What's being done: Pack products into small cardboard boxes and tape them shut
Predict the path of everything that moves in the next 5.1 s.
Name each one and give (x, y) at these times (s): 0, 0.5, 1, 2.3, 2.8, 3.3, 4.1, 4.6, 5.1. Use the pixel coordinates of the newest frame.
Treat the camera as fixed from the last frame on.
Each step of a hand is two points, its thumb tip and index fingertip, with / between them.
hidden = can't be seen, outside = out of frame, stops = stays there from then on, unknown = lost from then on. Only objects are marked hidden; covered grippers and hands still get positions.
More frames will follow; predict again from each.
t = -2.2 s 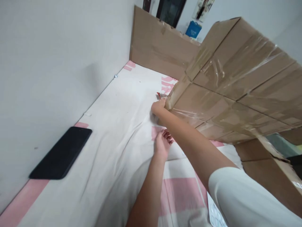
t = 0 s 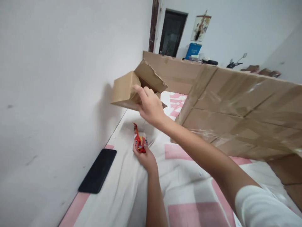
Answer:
red snack packet: (140, 139) (142, 141) hidden outside outside hidden hidden hidden hidden
small cardboard box with torn seam: (137, 88) outside outside outside outside outside (196, 221) stops
white sticker sheet: outside outside outside outside outside outside (259, 204) (255, 184) (254, 195)
left hand: (143, 145)/(134, 142) (142, 146)/(126, 138) unknown
right hand: (141, 102)/(134, 89) outside outside outside outside outside/(227, 202) outside/(295, 216) (281, 220)/(269, 204) (284, 216)/(268, 202)

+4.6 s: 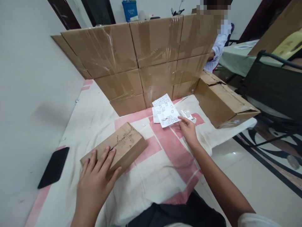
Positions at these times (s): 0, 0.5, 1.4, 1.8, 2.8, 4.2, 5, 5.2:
white sticker sheet: (167, 110) (167, 118) (160, 116) (175, 125) (161, 118) (162, 114) stops
left hand: (118, 167)/(114, 149) (117, 166)/(114, 150) (117, 165)/(114, 149) (118, 168)/(117, 151) (119, 165)/(117, 149) (194, 126)/(186, 108) (192, 125)/(185, 107) (194, 125)/(191, 110)
right hand: (179, 122)/(178, 118) (180, 119)/(177, 116) (156, 112)/(155, 110) (174, 116)/(170, 116) (156, 112)/(158, 108) unknown

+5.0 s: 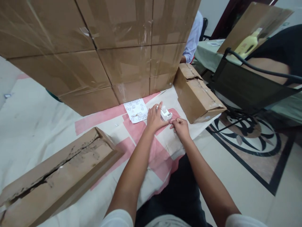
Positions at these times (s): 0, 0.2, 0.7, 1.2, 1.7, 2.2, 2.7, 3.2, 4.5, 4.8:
small cardboard box with torn seam: (59, 180) (59, 180) (59, 180) (72, 174) (73, 169) (65, 175) (86, 162) (102, 153) stops
strip of clear tape: (170, 120) (172, 124) (159, 137) (26, 200) (27, 192) (6, 210) (41, 183) (69, 162) (71, 159) (72, 158)
left hand: (169, 121)/(162, 103) (170, 121)/(167, 106) (153, 143)/(152, 145) (29, 197)/(11, 200) (29, 187)/(29, 170) (32, 203)/(4, 181) unknown
right hand: (173, 122)/(177, 128) (174, 122)/(179, 131) (156, 127)/(159, 129) (90, 160)/(84, 146) (92, 160)/(87, 147) (89, 163)/(87, 147) (146, 132)/(145, 124) (175, 119)/(172, 119) (148, 118)/(146, 119) (149, 119)/(147, 120)

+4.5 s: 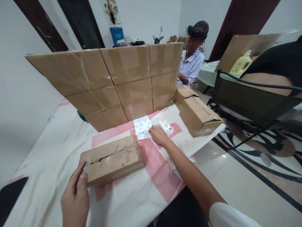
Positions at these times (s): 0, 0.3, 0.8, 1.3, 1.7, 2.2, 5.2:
left hand: (84, 173)/(84, 163) (84, 171)/(84, 162) (85, 171)/(85, 163) (83, 173)/(84, 163) (83, 173)/(84, 163) (85, 170)/(87, 160) (59, 135)/(58, 139)
right hand: (151, 133)/(149, 133) (153, 133)/(151, 134) (155, 135)/(151, 134) (148, 138)/(147, 141) (140, 149)/(141, 147) (146, 171)/(140, 163) (196, 126)/(203, 131)

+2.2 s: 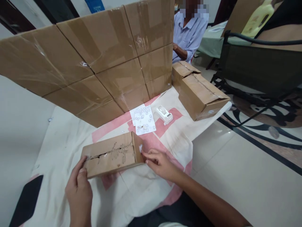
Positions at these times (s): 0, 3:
left hand: (83, 169)/(85, 158) (51, 139)/(52, 142)
right hand: (146, 162)/(139, 155) (197, 108)/(205, 113)

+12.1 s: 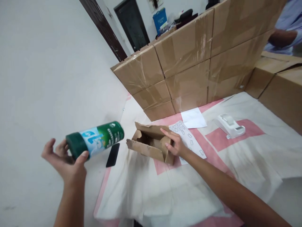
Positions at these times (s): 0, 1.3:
green bottle: (95, 140) (149, 147)
left hand: (89, 150)/(54, 139) (147, 144)/(141, 132)

